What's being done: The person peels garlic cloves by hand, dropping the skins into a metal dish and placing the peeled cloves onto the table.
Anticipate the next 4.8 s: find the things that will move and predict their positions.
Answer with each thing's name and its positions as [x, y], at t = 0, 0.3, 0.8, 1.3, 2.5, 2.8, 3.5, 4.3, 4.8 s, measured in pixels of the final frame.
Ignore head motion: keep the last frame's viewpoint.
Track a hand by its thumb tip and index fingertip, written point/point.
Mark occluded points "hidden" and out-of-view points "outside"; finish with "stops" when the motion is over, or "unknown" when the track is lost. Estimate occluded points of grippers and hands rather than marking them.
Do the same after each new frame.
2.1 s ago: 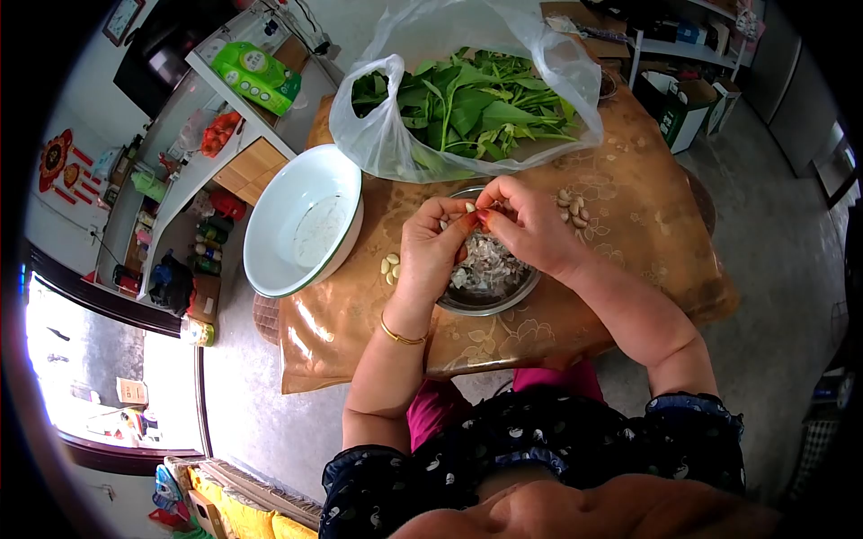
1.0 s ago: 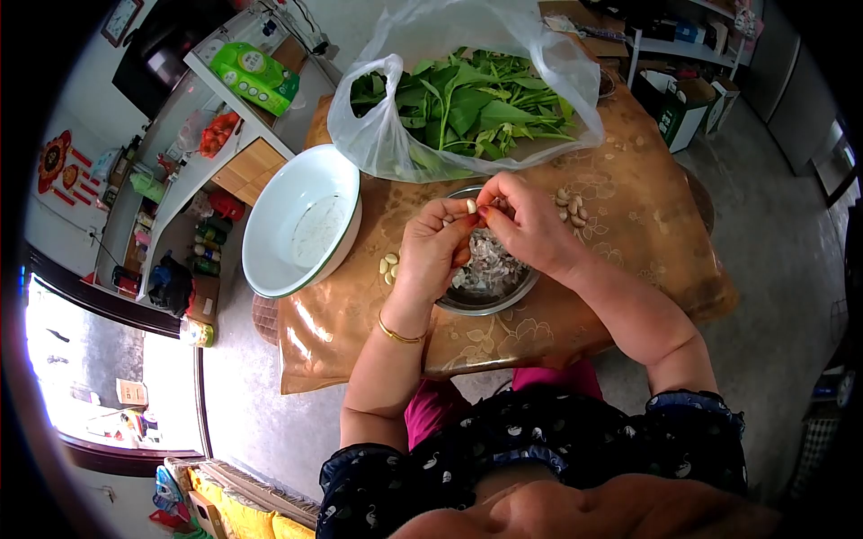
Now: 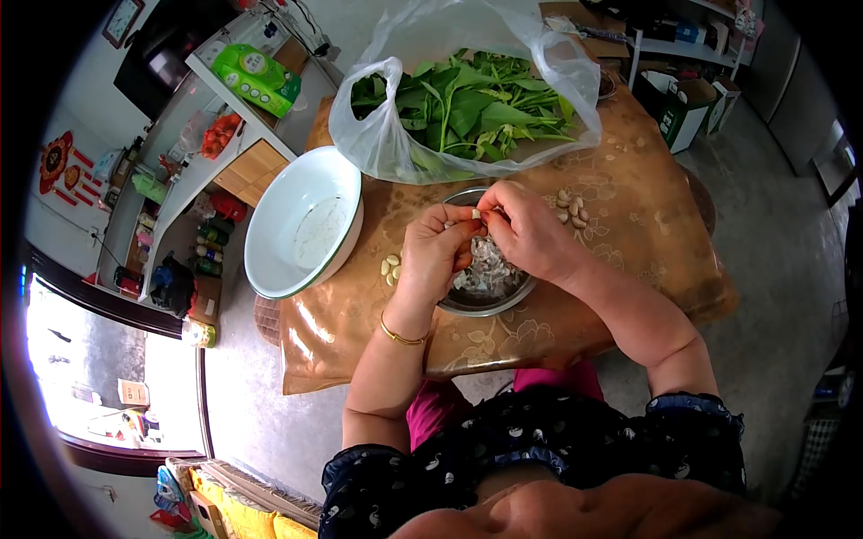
garlic clove: [476, 213] [476, 212] [472, 209] [473, 208] [461, 206] [440, 202] [472, 206] [456, 210] [467, 213]
left hand: [474, 222]/[474, 217] [471, 221]/[475, 215] [464, 215]/[470, 210] [468, 215]/[472, 211] [451, 208]/[461, 207] [431, 204]/[445, 201] [462, 211]/[469, 208] [442, 209]/[458, 204] [449, 213]/[465, 208]

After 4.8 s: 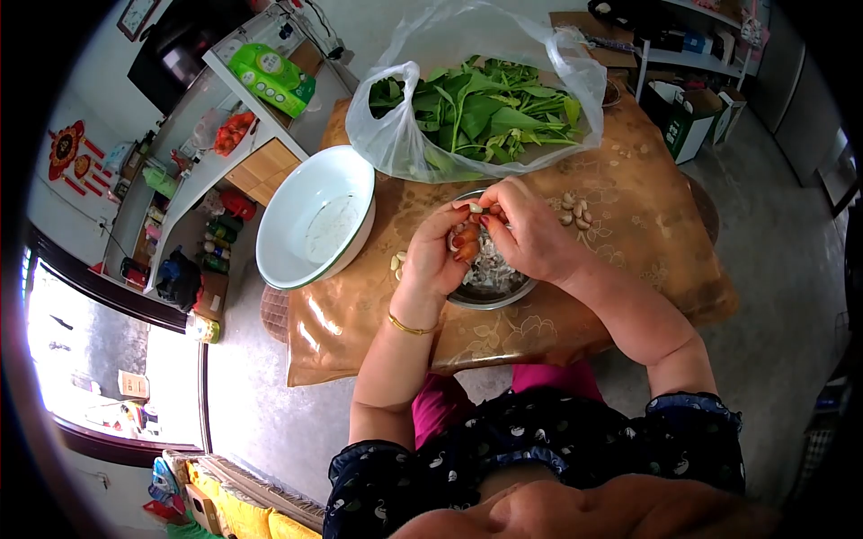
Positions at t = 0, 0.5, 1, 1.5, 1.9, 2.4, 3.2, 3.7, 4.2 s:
garlic clove: hidden hidden hidden hidden hidden hidden hidden [425, 208] [472, 229]
unpeeled garlic clove: hidden hidden hidden hidden hidden hidden hidden [423, 223] [465, 243]
left hand: [459, 209]/[474, 205] [467, 212]/[471, 211] [468, 213]/[473, 215] [460, 207]/[470, 197] [467, 207]/[477, 198] [451, 202]/[463, 197] [387, 258]/[382, 263] [414, 188]/[434, 177] [445, 203]/[480, 198]
right hand: [494, 219]/[490, 205] [495, 214]/[493, 206] [501, 218]/[499, 213] [490, 216]/[491, 208] [488, 211]/[486, 212] [490, 207]/[490, 209] [496, 225]/[499, 225] [493, 227]/[493, 222] [485, 234]/[479, 224]

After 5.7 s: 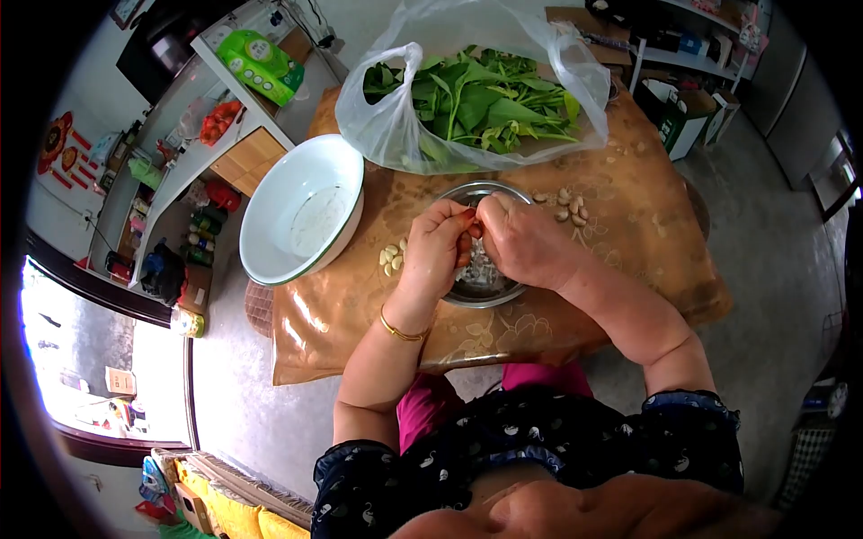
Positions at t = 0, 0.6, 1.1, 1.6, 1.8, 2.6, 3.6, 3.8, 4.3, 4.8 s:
garlic clove: [476, 216] [475, 214] [479, 209] [471, 204] [463, 201] [477, 212] [473, 208] [473, 205] [471, 208] [470, 212]
left hand: [465, 211]/[470, 218] [463, 205]/[467, 215] [468, 212]/[469, 204] [454, 202]/[464, 196] [449, 199]/[458, 192] [465, 212]/[470, 202] [462, 208]/[473, 196] [464, 211]/[475, 197] [468, 217]/[476, 202] [465, 221]/[478, 207]
right hand: [489, 232]/[494, 221] [490, 213]/[488, 207] [489, 208]/[488, 207] [490, 209]/[487, 210] [490, 210]/[488, 214] [491, 211]/[488, 206] [492, 212]/[486, 213] [493, 210]/[488, 209] [495, 211]/[489, 212] [504, 196]/[494, 203]

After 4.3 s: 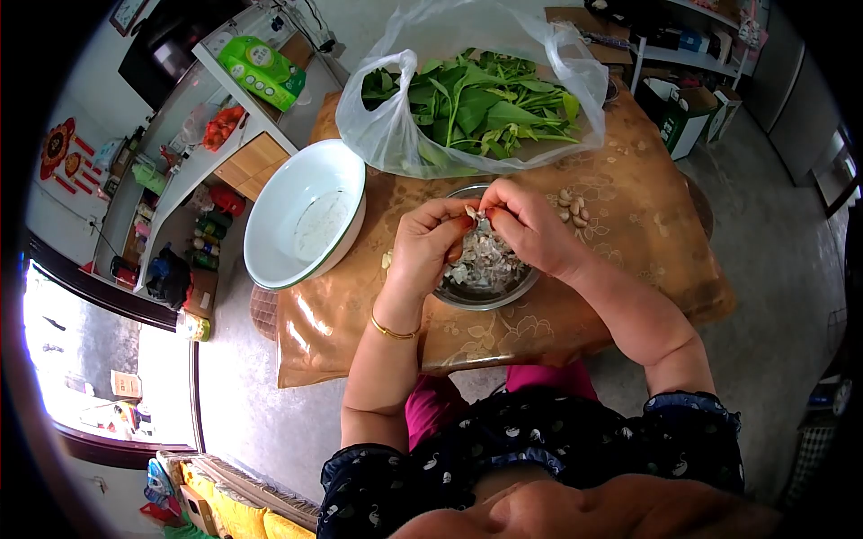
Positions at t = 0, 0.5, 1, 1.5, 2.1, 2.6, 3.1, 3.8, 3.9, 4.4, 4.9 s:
left hand: [467, 221]/[475, 206] [464, 224]/[477, 211] [459, 216]/[469, 196] [464, 220]/[478, 201] [464, 225]/[481, 208] [466, 222]/[475, 202] [472, 217]/[481, 200] [458, 209]/[466, 200] [454, 207]/[461, 198] [443, 205]/[452, 195] [456, 210]/[466, 201]
right hand: [493, 215]/[487, 215] [502, 199]/[493, 206] [487, 218]/[485, 211] [489, 208]/[486, 206] [490, 216]/[490, 212] [491, 212]/[485, 214] [496, 209]/[487, 211] [494, 210]/[487, 208] [495, 209]/[488, 208] [493, 213]/[494, 219] [487, 213]/[485, 203]

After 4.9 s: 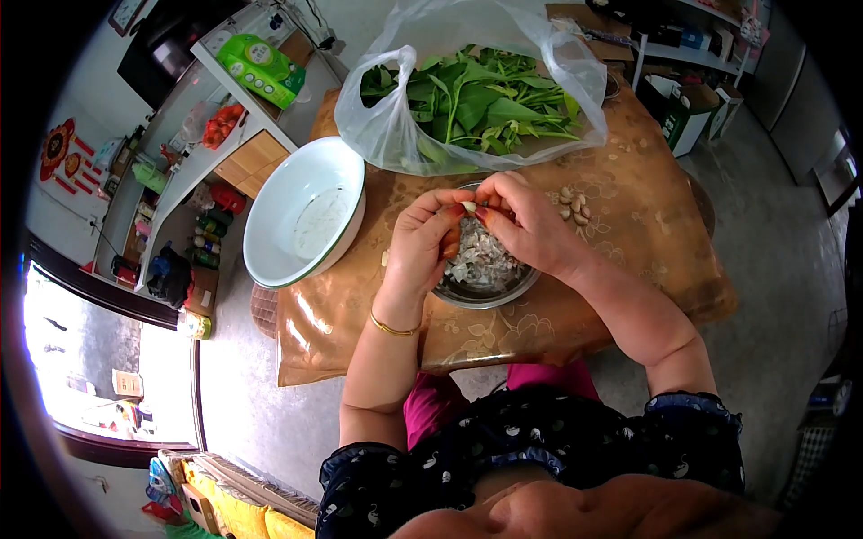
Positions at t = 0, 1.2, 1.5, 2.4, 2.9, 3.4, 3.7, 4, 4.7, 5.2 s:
left hand: [456, 208]/[466, 198] [464, 213]/[474, 192] [472, 215]/[478, 192] [460, 207]/[472, 193] [449, 202]/[462, 195] [455, 204]/[463, 202] [466, 210]/[469, 210] [473, 216]/[473, 211] [457, 202]/[468, 202] [443, 198]/[452, 198]

